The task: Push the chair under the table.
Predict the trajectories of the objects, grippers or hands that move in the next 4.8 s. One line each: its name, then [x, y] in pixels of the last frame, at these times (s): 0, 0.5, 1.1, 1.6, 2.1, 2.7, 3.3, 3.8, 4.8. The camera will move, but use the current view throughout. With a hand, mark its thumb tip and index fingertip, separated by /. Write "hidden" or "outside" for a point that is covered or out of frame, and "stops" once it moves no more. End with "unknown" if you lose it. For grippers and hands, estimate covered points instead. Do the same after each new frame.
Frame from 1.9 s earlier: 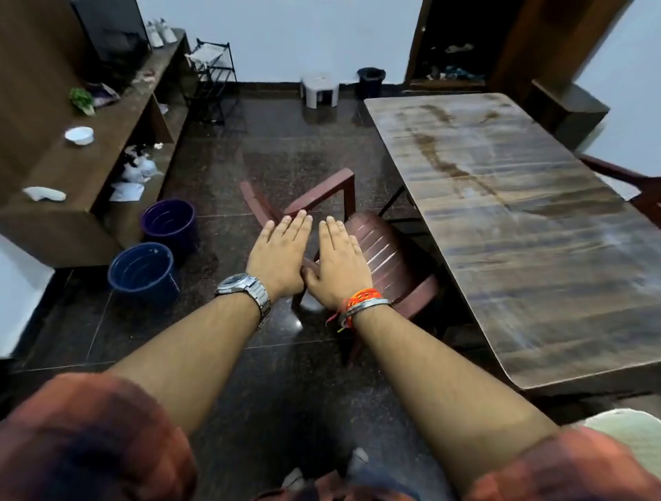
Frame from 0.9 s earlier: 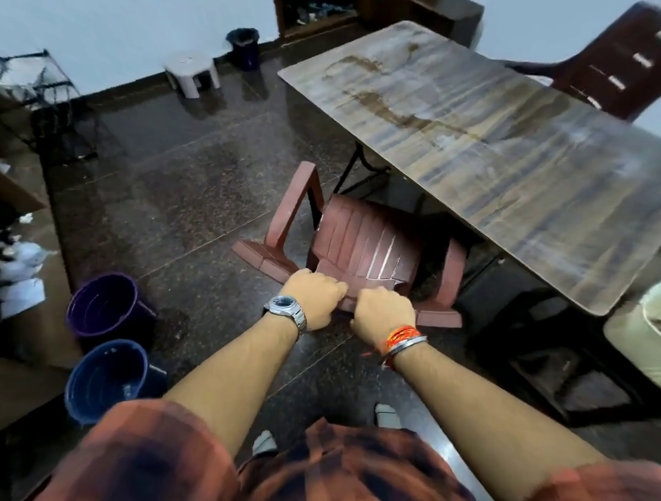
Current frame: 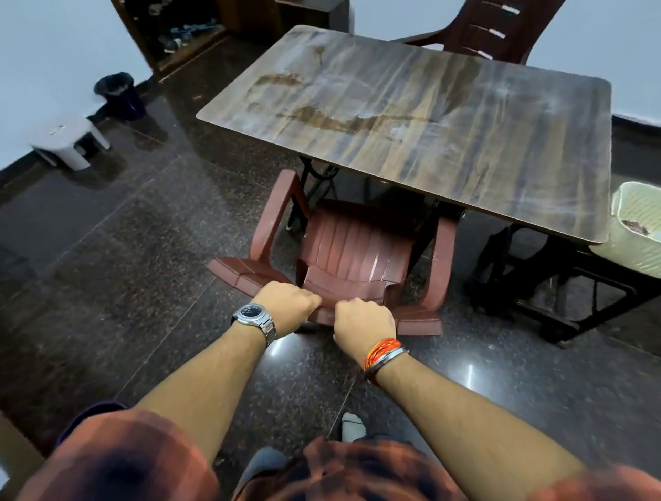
maroon plastic armchair: [349, 269] [335, 241] [340, 218] [336, 218] outside stops
left hand: [300, 304]/[305, 305] [290, 261]/[295, 262] [303, 230]/[306, 231] [297, 231]/[302, 231] [267, 218]/[279, 198] [184, 104]/[175, 73] [187, 49]/[190, 17] [220, 20]/outside outside
right hand: [340, 314]/[342, 310] [321, 274]/[327, 271] [332, 247]/[339, 242] [325, 247]/[334, 241] [283, 201]/[299, 184] [193, 103]/[207, 73] [199, 41]/[213, 22] [231, 7]/outside outside

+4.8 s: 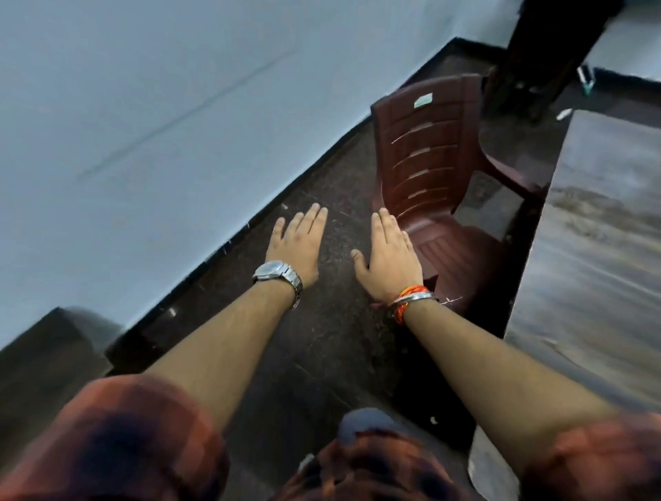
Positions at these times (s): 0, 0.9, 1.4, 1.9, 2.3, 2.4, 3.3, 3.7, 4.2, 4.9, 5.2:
maroon plastic armchair with sticker: [434, 207] [434, 207] [439, 210] [435, 220] [436, 225] [440, 226] [440, 231] [437, 233] [446, 230] [463, 235] [464, 231]
left hand: [312, 262]/[319, 205] [376, 99]/[403, 77] [410, 93]/[435, 93] [408, 109]/[414, 114] [405, 119]/[411, 123] [403, 122]/[409, 127] [400, 133]/[405, 139] [400, 131]/[404, 132] [408, 136]/[411, 132] [440, 139]/[441, 147] [436, 141]/[439, 145]
right hand: [357, 254]/[378, 216] [376, 100]/[408, 87] [392, 96]/[425, 94] [401, 116]/[410, 123] [398, 109]/[406, 114] [392, 115]/[399, 119] [383, 146]/[386, 152] [372, 162]/[378, 158] [390, 150]/[389, 160] [404, 177]/[409, 170] [411, 166]/[419, 169]

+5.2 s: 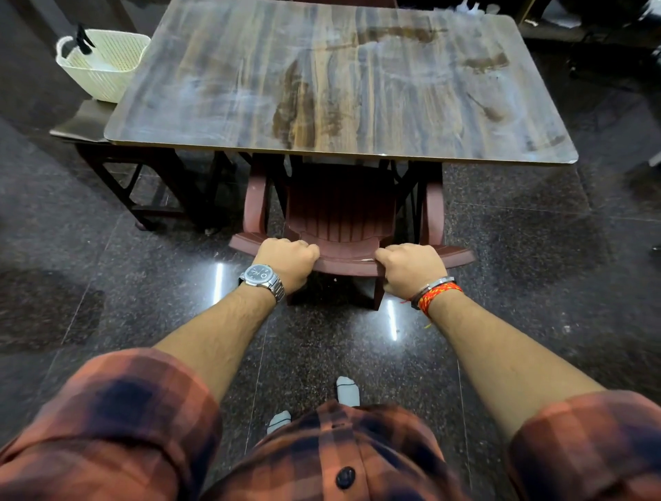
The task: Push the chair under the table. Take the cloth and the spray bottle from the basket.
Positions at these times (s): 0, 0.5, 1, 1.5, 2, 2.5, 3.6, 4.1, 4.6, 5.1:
red checkered cloth: hidden hidden [134, 71] [134, 71] [134, 71] [134, 71] [116, 59] [100, 9] outside outside
left hand: [299, 262]/[302, 255] [309, 273]/[296, 255] [122, 178]/[103, 152] [56, 114]/[37, 93] [55, 58]/[39, 40] [70, 49]/[62, 34] [82, 58]/[75, 39] [79, 3]/outside outside outside
right hand: [383, 271]/[382, 260] [311, 248]/[319, 234] [156, 175]/[165, 144] [82, 105]/[88, 79] [71, 49]/[83, 34] [91, 46]/[101, 40] [111, 54]/[106, 48] outside outside outside

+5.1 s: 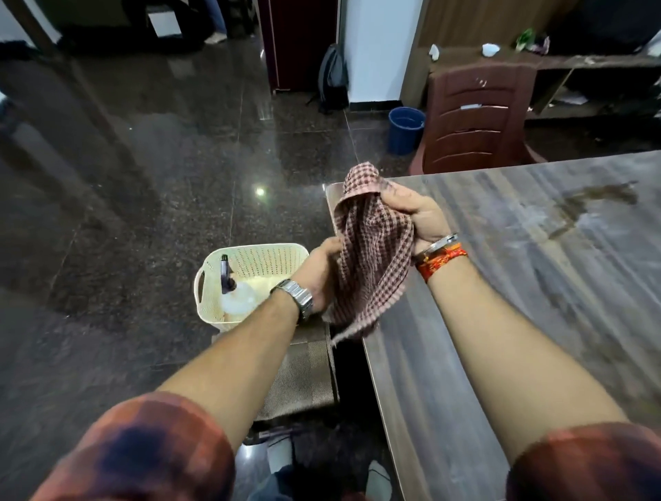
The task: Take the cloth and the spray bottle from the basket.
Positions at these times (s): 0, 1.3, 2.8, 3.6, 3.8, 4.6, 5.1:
red checkered cloth: [368, 248] [346, 257] [300, 271] [264, 237] [260, 240] [295, 269] [287, 274]
white spray bottle with black nozzle: [237, 294] [237, 294] [237, 294] [237, 294] [237, 294] [234, 286] [228, 282]
left hand: [348, 252]/[362, 254] [281, 234]/[269, 209] [280, 248]/[285, 255] [240, 208]/[238, 201] [232, 200]/[227, 189] [242, 285]/[218, 276] [232, 274]/[226, 283]
right hand: [375, 199]/[354, 185] [404, 235]/[413, 230] [304, 235]/[291, 239] [284, 205]/[290, 170] [252, 233]/[265, 226] [294, 245]/[293, 240] [288, 250]/[289, 246]

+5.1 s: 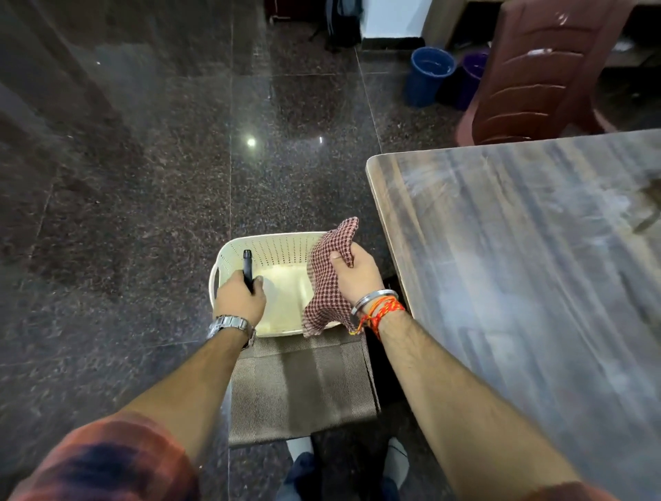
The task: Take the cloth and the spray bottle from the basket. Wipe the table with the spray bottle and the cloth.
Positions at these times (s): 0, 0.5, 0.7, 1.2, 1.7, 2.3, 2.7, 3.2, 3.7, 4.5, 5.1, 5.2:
red checkered cloth: [327, 279] [403, 260] [484, 264] [580, 297] [567, 305] [559, 285] [603, 268] [615, 267] [632, 269] [597, 274] [652, 272] outside
white spray bottle with black nozzle: [249, 281] [381, 244] [455, 269] [555, 366] [523, 369] [534, 354] [588, 352] [599, 345] [604, 350] [567, 384] [591, 390] [599, 392]
left hand: [257, 277]/[250, 286] [368, 200]/[351, 202] [439, 225]/[425, 217] [527, 249]/[508, 263] [500, 250]/[495, 286] [523, 255]/[513, 276] [566, 257]/[559, 279] [574, 251]/[570, 276] [571, 258]/[568, 279] [531, 279]/[516, 302] [569, 291]/[553, 306] [582, 294]/[565, 310]
right hand: [334, 253]/[332, 246] [427, 226]/[424, 219] [521, 223]/[508, 221] [614, 262]/[594, 268] [593, 269]/[579, 277] [586, 250]/[572, 254] [631, 233]/[613, 236] [646, 231]/[629, 236] outside/[646, 242] [621, 237]/[607, 246] outside outside

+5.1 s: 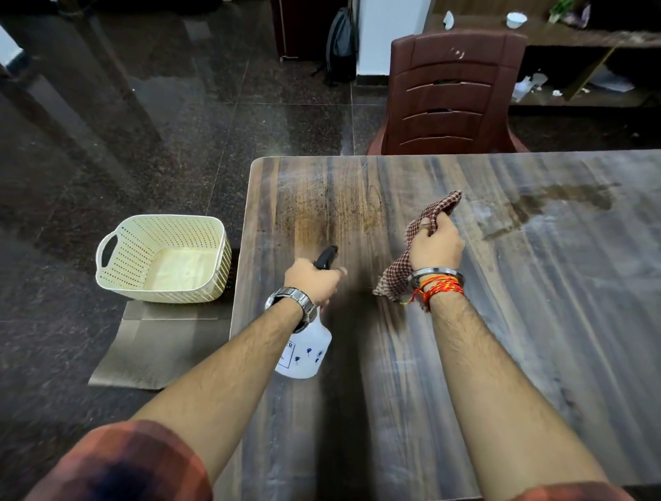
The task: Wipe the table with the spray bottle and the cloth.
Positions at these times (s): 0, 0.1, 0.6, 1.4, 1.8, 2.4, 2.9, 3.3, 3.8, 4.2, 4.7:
red checkered cloth: [409, 253] [419, 249] [434, 258] [367, 282] [403, 371] [405, 436] [408, 418] [343, 350] [415, 267] [321, 227] [283, 188]
white spray bottle with black nozzle: [306, 339] [314, 342] [332, 344] [260, 409] outside outside outside [277, 410] [252, 309] [256, 293] [248, 255]
left hand: [341, 265]/[332, 279] [354, 269]/[344, 285] [369, 281]/[360, 292] [279, 322]/[278, 337] [311, 422]/[304, 433] [322, 461]/[306, 473] [348, 426]/[339, 442] [312, 325]/[303, 335] [277, 248]/[278, 259] [275, 231]/[274, 244] [260, 194]/[261, 209]
right hand: [430, 222]/[424, 227] [440, 222]/[434, 225] [462, 233]/[457, 233] [389, 257]/[385, 259] [429, 347]/[423, 342] [368, 461]/[374, 421] [369, 430]/[380, 391] [291, 399]/[290, 361] [385, 257]/[403, 244] [306, 240]/[302, 226] [253, 212]/[249, 192]

